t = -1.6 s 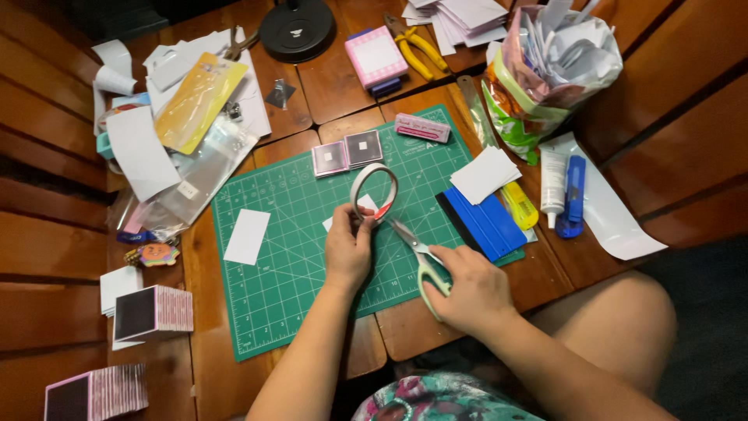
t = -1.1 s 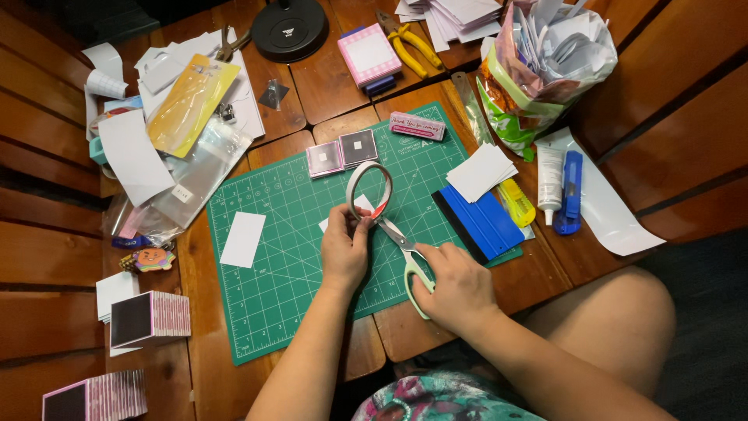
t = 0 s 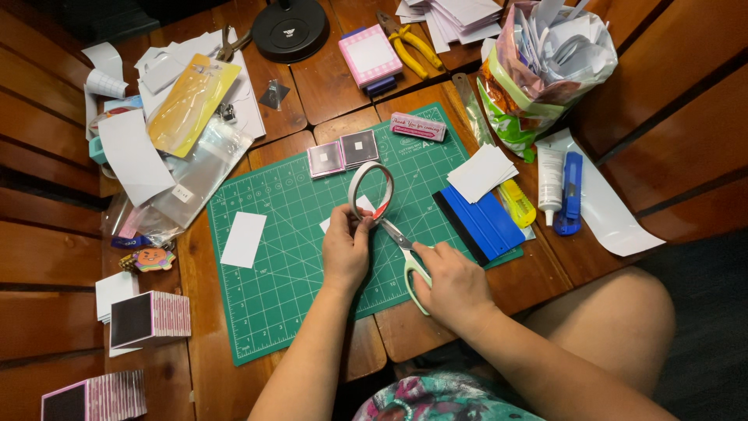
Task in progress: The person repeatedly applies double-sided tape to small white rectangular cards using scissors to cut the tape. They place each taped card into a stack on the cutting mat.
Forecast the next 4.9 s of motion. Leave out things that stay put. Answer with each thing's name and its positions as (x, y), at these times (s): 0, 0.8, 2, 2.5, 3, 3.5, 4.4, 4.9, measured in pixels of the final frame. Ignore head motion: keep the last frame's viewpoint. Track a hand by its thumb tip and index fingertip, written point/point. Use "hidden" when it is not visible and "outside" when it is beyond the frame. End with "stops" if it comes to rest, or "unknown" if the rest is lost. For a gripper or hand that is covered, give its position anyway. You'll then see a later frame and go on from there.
roll of double-sided tape: (372, 191) (312, 187) (309, 187) (313, 185) (253, 202) (247, 217) (351, 219) (355, 219)
scissors with pale green handles: (410, 255) (450, 215) (442, 223) stops
small white card: (354, 209) (355, 220) (355, 220) (351, 218) (347, 225) (316, 238) (307, 232) (307, 232)
left hand: (369, 217)/(363, 213) (317, 209)/(317, 205) (313, 208)/(315, 204) (317, 208)/(315, 203) (262, 226)/(259, 221) (254, 239)/(258, 233) (333, 236)/(331, 224) (350, 241)/(346, 242)
right hand: (415, 277)/(415, 250) (454, 230)/(454, 204) (388, 235)/(389, 201) (370, 219)/(373, 193) (348, 205)/(335, 212) (309, 222)/(303, 227) (356, 235)/(347, 235) (358, 239)/(343, 229)

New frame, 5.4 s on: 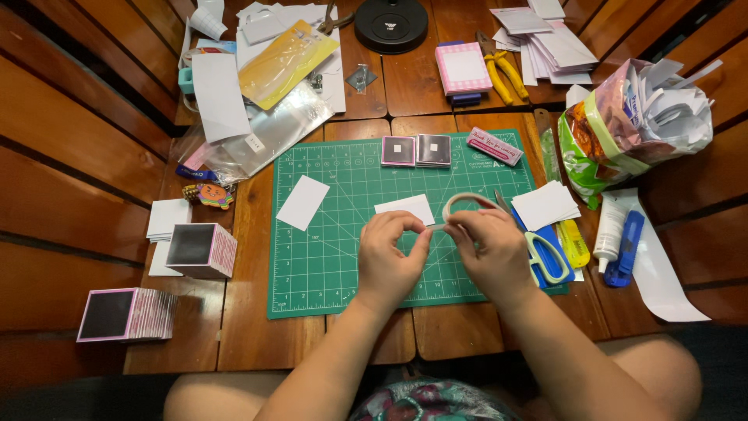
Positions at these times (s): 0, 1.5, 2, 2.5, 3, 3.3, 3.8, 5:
roll of double-sided tape: (473, 215) (431, 239) (431, 239) (430, 240) (455, 231) (461, 233) (464, 238) (465, 242)
small white card: (404, 210) (385, 217) (385, 217) (385, 216) (400, 214) (403, 214) (403, 214) (410, 207)
left hand: (428, 231)/(424, 235) (382, 221)/(385, 218) (381, 223)/(384, 218) (385, 231)/(384, 218) (387, 232)/(390, 218) (387, 232)/(392, 218) (388, 233)/(393, 217) (420, 222)/(393, 214)
right hand: (444, 226)/(447, 218) (394, 228)/(400, 225) (393, 227)/(399, 225) (394, 227)/(399, 224) (419, 214)/(424, 216) (424, 216)/(434, 215) stops

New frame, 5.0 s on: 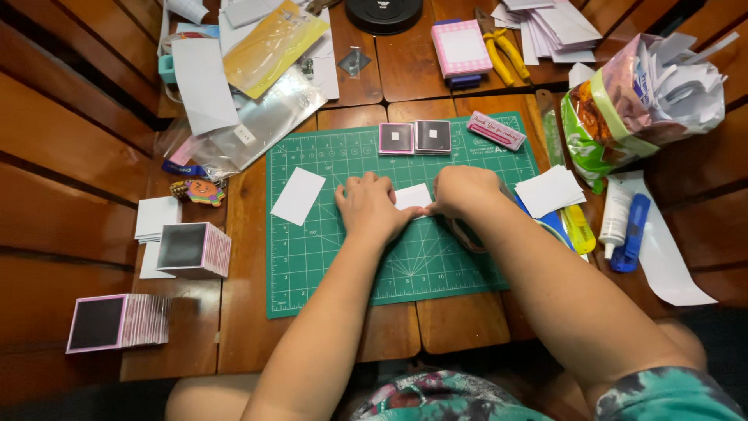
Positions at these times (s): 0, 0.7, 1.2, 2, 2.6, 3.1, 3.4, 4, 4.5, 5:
roll of double-sided tape: (470, 233) (470, 235) (473, 233) (473, 211) (440, 195) (446, 186) (447, 188) (442, 181) stops
scissors with pale green handles: (520, 217) (520, 217) (520, 217) (520, 217) (520, 217) (520, 217) (521, 229) (497, 248) (468, 258) (463, 251)
small white card: (411, 199) (406, 205) (402, 203) (402, 204) (399, 199) (389, 200) (389, 202) (404, 197) (410, 195) (413, 194)
left hand: (422, 214)/(394, 206) (390, 220)/(392, 208) (428, 241)/(422, 212) (435, 245)/(429, 214) (436, 222)/(429, 212) (433, 207)/(426, 201) (434, 207)/(424, 203) (431, 204)/(424, 203) stops
right hand: (427, 210)/(442, 207) (431, 214)/(444, 210) (433, 206)/(444, 204) (439, 186)/(444, 192) (435, 187)/(440, 185) (473, 180)/(475, 163) (524, 251)/(530, 222) (500, 276)/(504, 234) (463, 289)/(476, 253) (461, 279)/(471, 245)

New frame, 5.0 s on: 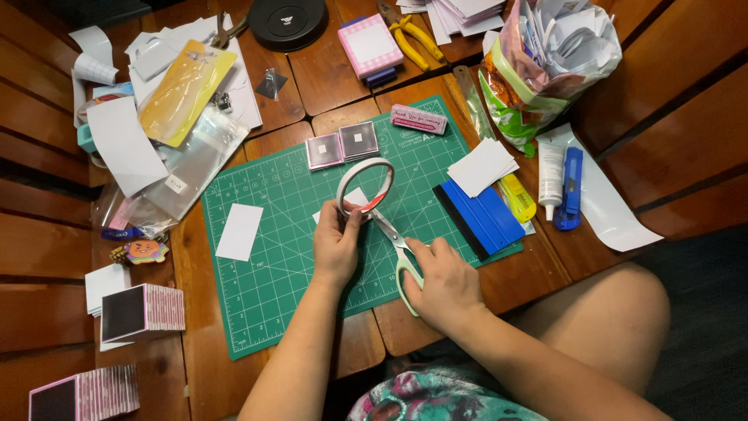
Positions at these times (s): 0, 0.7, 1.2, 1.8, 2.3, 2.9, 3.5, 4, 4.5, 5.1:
roll of double-sided tape: (366, 186) (367, 186) (350, 180) (293, 180) (294, 181) (285, 182) (269, 185) (278, 184) (278, 183) (285, 182)
scissors with pale green handles: (402, 250) (402, 250) (402, 249) (455, 204) (452, 213) stops
small white card: (346, 203) (346, 203) (353, 206) (348, 214) (348, 214) (348, 214) (343, 211) (342, 212) (340, 208) (495, 154)
left hand: (354, 210)/(352, 210) (355, 210)/(353, 210) (346, 207)/(344, 205) (297, 205)/(305, 204) (298, 204)/(304, 203) (290, 207)/(297, 203) (276, 209)/(282, 205) (283, 208)/(291, 205) (285, 207)/(292, 205) (290, 207)/(296, 206)
right hand: (408, 277)/(409, 242) (407, 275)/(407, 242) (409, 273)/(409, 241) (422, 229)/(422, 206) (354, 245)/(357, 220) (361, 243)/(363, 215) (339, 235)/(348, 199) (342, 223)/(366, 173) (349, 207)/(343, 181) (511, 147)/(516, 129)

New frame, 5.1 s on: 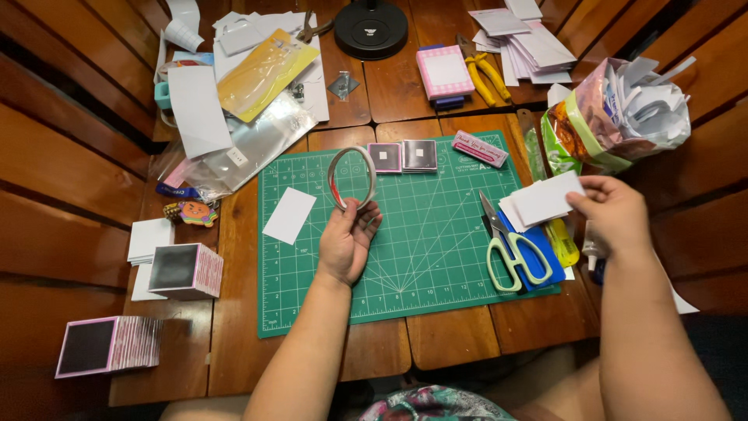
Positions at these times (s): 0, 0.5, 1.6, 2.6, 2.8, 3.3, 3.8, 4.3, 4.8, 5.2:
roll of double-sided tape: (352, 179) (359, 177) (446, 224) (453, 225) (450, 227) stops
small white card: (549, 198) (533, 205) stops
thin stack of white cards: (289, 215) (289, 215) (290, 210) (379, 222) (389, 232) (374, 223) (303, 205) (298, 202) stops
small white card: hidden hidden hidden hidden hidden hidden hidden (381, 226) (408, 238) (401, 238)
left hand: (350, 203)/(356, 204) (357, 203)/(364, 201) (307, 223)/(262, 201) (358, 216)/(358, 204) (380, 226)/(380, 215) (360, 217)/(359, 210) (292, 203)/(287, 197) (366, 217)/(363, 210) (411, 236)/(410, 226) (432, 251)/(432, 244)
right hand: (568, 194)/(576, 179) (531, 201)/(549, 186) (438, 255)/(434, 247) (448, 255)/(446, 250) (446, 256)/(442, 249) (445, 256)/(441, 246) (441, 257)/(437, 246) (448, 253)/(437, 244) (443, 253)/(440, 246) (439, 254)/(437, 242)

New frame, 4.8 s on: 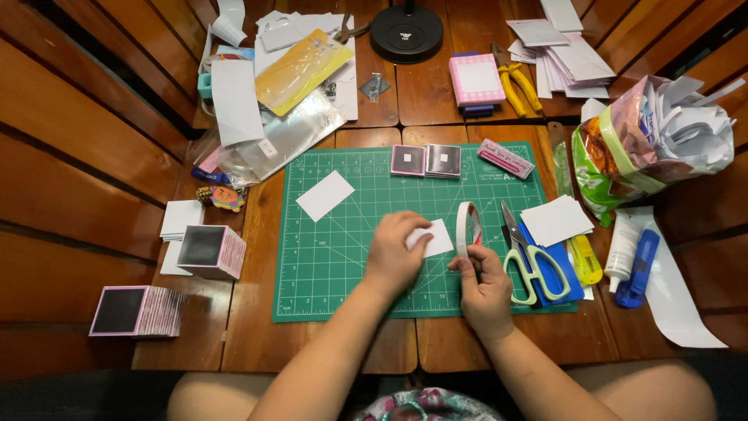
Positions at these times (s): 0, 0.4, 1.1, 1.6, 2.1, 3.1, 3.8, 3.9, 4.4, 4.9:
roll of double-sided tape: (469, 230) (469, 229) (488, 233) (470, 289) (456, 276) (453, 277) (453, 276) (453, 276) (453, 278) (474, 251)
small white card: (429, 239) (423, 237) (423, 237) (419, 239) (409, 241) (407, 242) (406, 240) (406, 240) (410, 240) (423, 237)
left hand: (432, 237)/(431, 227) (452, 253)/(453, 245) (428, 248)/(425, 242) (400, 243)/(403, 241) (398, 245)/(401, 243) (401, 250)/(400, 245) unknown
right hand: (463, 256)/(460, 249) (459, 257)/(458, 245) (462, 255)/(466, 253) (425, 270)/(435, 267) (412, 254)/(419, 250) (413, 254)/(419, 252) (411, 254)/(419, 251) (412, 254)/(418, 251) (409, 250)/(416, 249) (438, 242)/(442, 244)

